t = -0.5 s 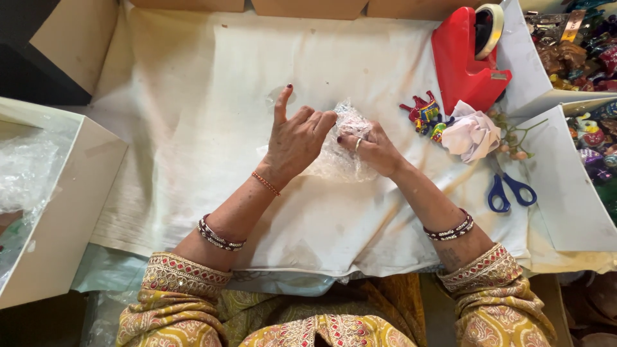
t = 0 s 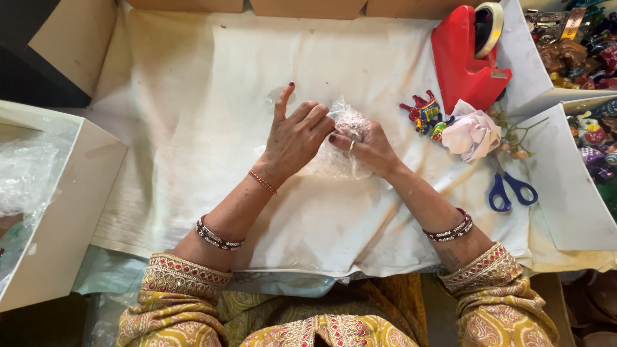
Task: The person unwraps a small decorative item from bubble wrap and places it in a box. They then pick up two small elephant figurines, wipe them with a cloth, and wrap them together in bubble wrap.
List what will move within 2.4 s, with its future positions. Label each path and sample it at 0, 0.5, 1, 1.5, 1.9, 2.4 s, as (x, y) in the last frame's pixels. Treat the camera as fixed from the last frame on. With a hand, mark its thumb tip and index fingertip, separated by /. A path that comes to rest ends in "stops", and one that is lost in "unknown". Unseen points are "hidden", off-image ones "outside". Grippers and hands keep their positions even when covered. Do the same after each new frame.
clear bubble wrap sheet: (337, 147) (335, 149) (326, 150) (327, 132) (341, 110) (328, 101)
left hand: (327, 122)/(326, 127) (323, 123)/(326, 127) (315, 109)/(314, 111) (292, 102)/(299, 95) (330, 119)/(323, 94) (284, 81)/(292, 92)
right hand: (334, 140)/(334, 138) (340, 139)/(341, 142) (331, 146)/(339, 151) (355, 112)/(350, 117) (378, 100)/(366, 108) (389, 95)/(392, 84)

